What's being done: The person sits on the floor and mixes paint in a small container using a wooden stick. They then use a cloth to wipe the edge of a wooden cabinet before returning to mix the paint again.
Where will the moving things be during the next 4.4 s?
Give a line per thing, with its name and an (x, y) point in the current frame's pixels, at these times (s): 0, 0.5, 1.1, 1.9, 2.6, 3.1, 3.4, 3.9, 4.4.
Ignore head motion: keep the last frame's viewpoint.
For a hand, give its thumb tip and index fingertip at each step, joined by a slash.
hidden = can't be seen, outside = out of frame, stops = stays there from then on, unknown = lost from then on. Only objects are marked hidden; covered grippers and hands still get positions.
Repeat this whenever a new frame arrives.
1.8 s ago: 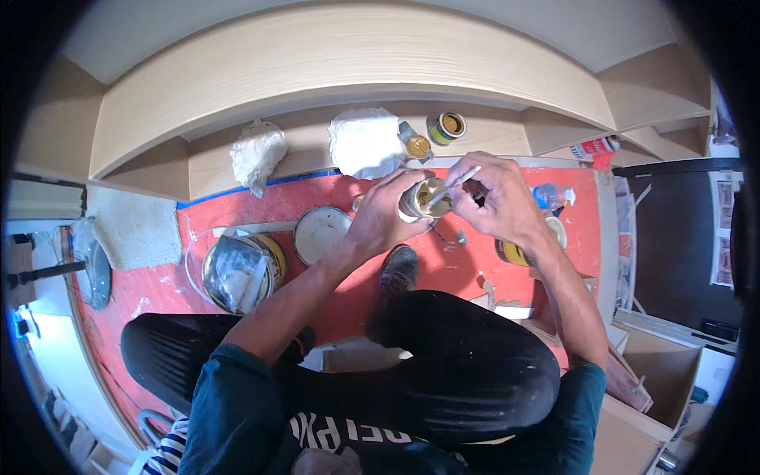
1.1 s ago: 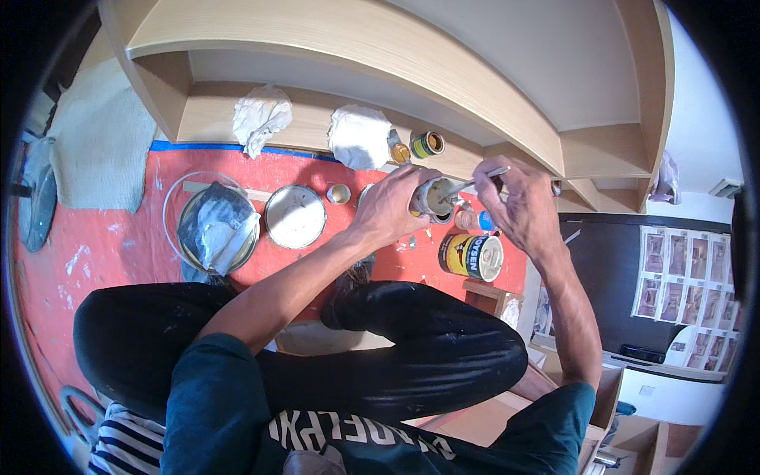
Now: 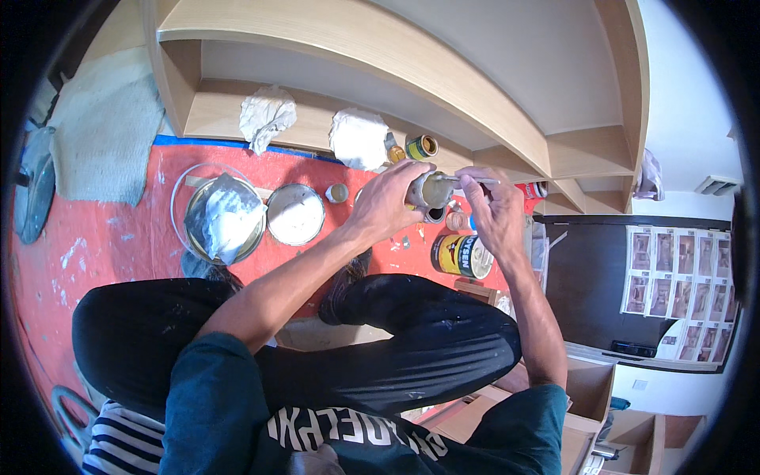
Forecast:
wooden stirring stick: (465, 179) (464, 186) (479, 167) (491, 163) (462, 168) (465, 177) (462, 177) (464, 169) (458, 178)
left hand: (424, 211)/(430, 170) (424, 208)/(430, 166) (421, 203)/(425, 165) (424, 202)/(427, 162) (426, 205)/(424, 165) (424, 204)/(426, 161) (424, 203)/(428, 160) (421, 200)/(425, 156) (424, 198)/(427, 153)
right hand: (458, 187)/(454, 183) (461, 185)/(456, 185) (481, 165)/(485, 160) (502, 153)/(498, 158) (453, 177)/(449, 173) stops

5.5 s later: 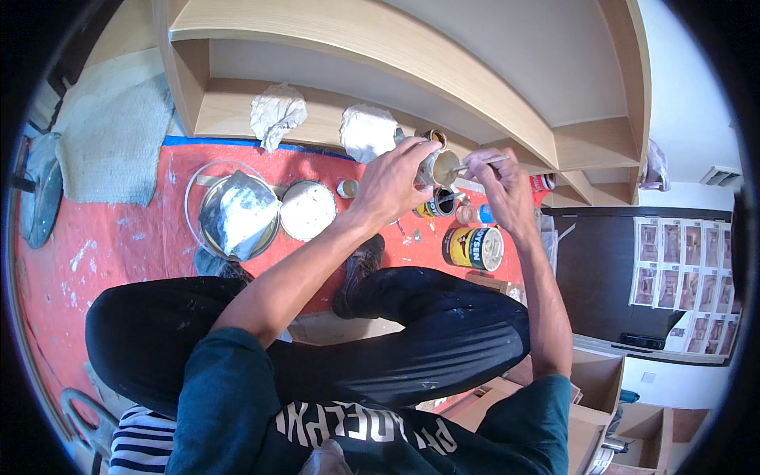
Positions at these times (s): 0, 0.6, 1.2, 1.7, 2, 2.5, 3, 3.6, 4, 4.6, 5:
small paint mixing container: (439, 169) (438, 168) (436, 170) (433, 170) (424, 166) (421, 171) (429, 168) (423, 156) (428, 156) (433, 162) (434, 162)
wooden stirring stick: (477, 163) (484, 164) (487, 162) (472, 153) (464, 149) (460, 149) (472, 153) (468, 155) (476, 153) (476, 153) (490, 154)
left hand: (431, 187)/(437, 143) (423, 187)/(435, 147) (422, 190)/(432, 149) (431, 194)/(432, 151) (425, 192)/(425, 147) (425, 196)/(426, 149) (424, 193)/(425, 140) (421, 181)/(418, 130) (425, 176)/(420, 130) (433, 185)/(424, 136) (430, 184)/(423, 137)
right hand: (472, 163)/(467, 158) (483, 163)/(479, 164) (487, 159)/(486, 157) (462, 158)/(465, 152) (460, 156)/(462, 155) (462, 151)/(456, 149) (467, 156)/(462, 155) (469, 155)/(463, 156) (486, 147)/(477, 147) (495, 153)/(496, 145) (508, 154)/(512, 146)

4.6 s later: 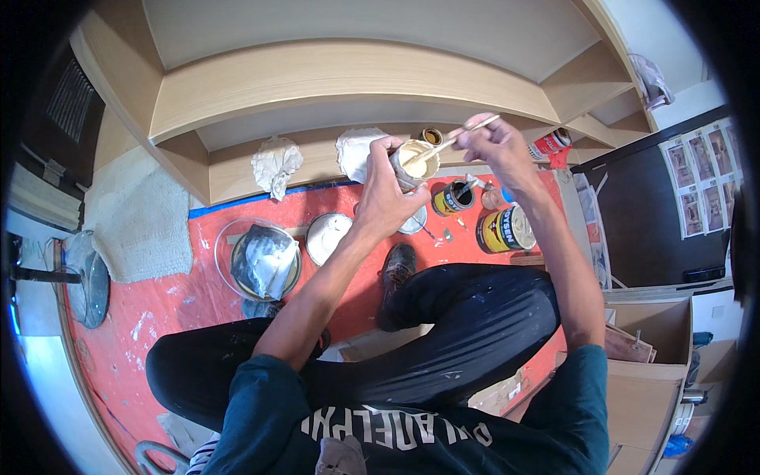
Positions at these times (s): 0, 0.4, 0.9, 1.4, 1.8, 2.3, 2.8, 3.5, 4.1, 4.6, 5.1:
wooden stirring stick: (452, 140) (468, 135) (473, 136) (462, 139) (458, 139) (459, 141) (462, 139) (473, 137) (466, 138) (482, 134) (450, 148)
right hand: (469, 133)/(469, 125) (485, 128)/(487, 119) (483, 125)/(487, 121) (484, 128)/(484, 122) (486, 129)/(488, 120) (474, 130)/(480, 128) (479, 125)/(478, 128) (490, 130)/(495, 123) (487, 126)/(492, 123) (497, 123)/(503, 121) (448, 147)/(457, 142)

